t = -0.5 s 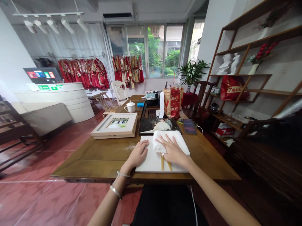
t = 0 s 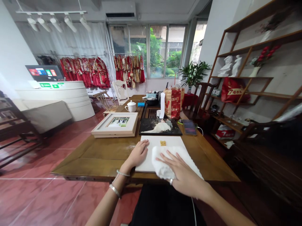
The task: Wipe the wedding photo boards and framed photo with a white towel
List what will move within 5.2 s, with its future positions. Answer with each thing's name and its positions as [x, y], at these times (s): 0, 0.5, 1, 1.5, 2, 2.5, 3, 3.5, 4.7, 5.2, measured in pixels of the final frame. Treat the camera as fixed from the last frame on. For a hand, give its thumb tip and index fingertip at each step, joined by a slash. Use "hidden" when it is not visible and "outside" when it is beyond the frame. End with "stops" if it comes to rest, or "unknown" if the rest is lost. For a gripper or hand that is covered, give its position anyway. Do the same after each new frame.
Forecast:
white towel: [174, 163] [164, 140] [168, 173] [164, 141] [160, 139] [168, 164] [173, 139] [172, 165] [181, 146] [168, 153]
right hand: [171, 180]/[156, 160] [156, 148]/[151, 138] [167, 198]/[149, 173] [153, 138]/[153, 140] [151, 137]/[154, 138] [170, 184]/[153, 164] [164, 147]/[159, 135] [181, 185]/[158, 165] [180, 159]/[168, 145] [165, 169]/[152, 152]

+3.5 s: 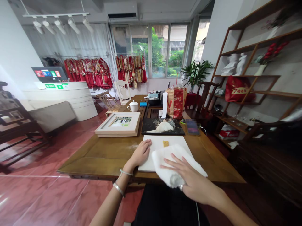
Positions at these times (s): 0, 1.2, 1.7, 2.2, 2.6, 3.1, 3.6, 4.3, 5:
white towel: [176, 164] [185, 146] [171, 153] [184, 150] [167, 168] [176, 150] [153, 135] [170, 148] [182, 138]
right hand: [185, 185]/[162, 165] [183, 159]/[171, 145] [168, 169]/[156, 151] [176, 156]/[171, 146] [164, 190]/[148, 166] [169, 152]/[169, 149] [143, 130]/[149, 132] [164, 163]/[153, 149] [178, 147]/[171, 133]

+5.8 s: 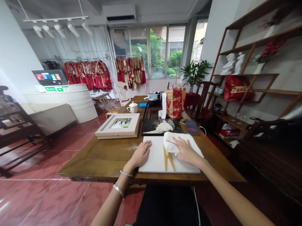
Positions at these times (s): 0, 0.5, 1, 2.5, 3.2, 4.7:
white towel: [182, 144] [174, 167] [174, 139] [184, 154] [191, 170] [207, 162]
left hand: [149, 149]/[153, 145] [149, 149]/[153, 144] [150, 149]/[153, 145] [149, 149]/[153, 144] [150, 149]/[154, 144] [156, 153]/[158, 149]
right hand: [176, 154]/[167, 140] [182, 190]/[158, 168] [167, 146]/[162, 136] [186, 169]/[169, 151] [198, 194]/[173, 167] [217, 176]/[205, 164]

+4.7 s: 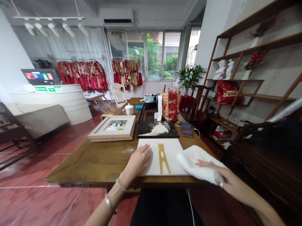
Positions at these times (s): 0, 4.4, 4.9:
white wedding photo board with yellow stand: [162, 156] [156, 128] [156, 129]
dark wedding photo board: [158, 129] [117, 114] [122, 120]
left hand: [151, 156]/[153, 151] [82, 126]/[86, 120] [87, 133]/[92, 128]
right hand: [209, 178]/[199, 166] [166, 121]/[167, 122] [165, 123]/[167, 122]

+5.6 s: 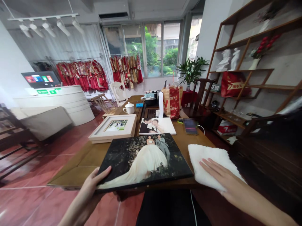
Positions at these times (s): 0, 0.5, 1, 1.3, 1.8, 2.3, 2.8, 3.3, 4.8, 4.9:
white towel: [213, 166] [212, 166] [214, 168] [224, 148] [203, 152] [204, 151] [259, 146] [185, 139] [193, 160] [189, 148]
dark wedding photo board: [144, 160] [151, 165] [151, 165] [159, 162] [168, 159] [172, 159] stops
left hand: [115, 169]/[111, 168] [124, 172]/[119, 172] [125, 169]/[120, 171] [136, 164]/[129, 163] [147, 163]/[140, 162] [148, 159]/[149, 147] [147, 159]/[149, 148] [150, 161]/[149, 148] stops
right hand: [217, 184]/[201, 164] [221, 194]/[208, 163] [226, 178]/[213, 169] [237, 146]/[225, 143] [212, 148]/[202, 147] [213, 149]/[207, 146] [251, 151]/[258, 143] [185, 147]/[172, 137] [203, 178]/[178, 159] [194, 161]/[176, 147]

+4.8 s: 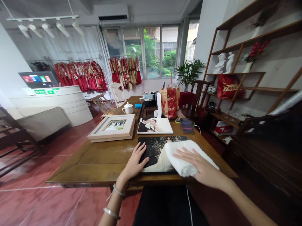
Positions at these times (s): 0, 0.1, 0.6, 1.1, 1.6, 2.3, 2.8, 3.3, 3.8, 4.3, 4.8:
white towel: [189, 157] [186, 146] [183, 156] [184, 137] [181, 163] [174, 154] [186, 139] [196, 162] [191, 156] [180, 139] [179, 138]
left hand: [148, 157]/[148, 146] [148, 157]/[148, 145] [148, 157]/[148, 145] [148, 157]/[148, 145] [144, 153]/[146, 145] [145, 154]/[146, 145] [144, 154]/[146, 145] [144, 154]/[146, 145] [144, 153]/[146, 144] [148, 157]/[147, 145] [148, 156]/[147, 146]
right hand: [197, 172]/[174, 155] [189, 157]/[173, 144] [189, 171]/[168, 155] [183, 146]/[172, 136] [190, 180]/[166, 162] [181, 169]/[161, 154] [186, 147]/[174, 137] [198, 177]/[180, 158] [195, 173]/[176, 155] [180, 150]/[168, 139] [178, 148]/[167, 137]

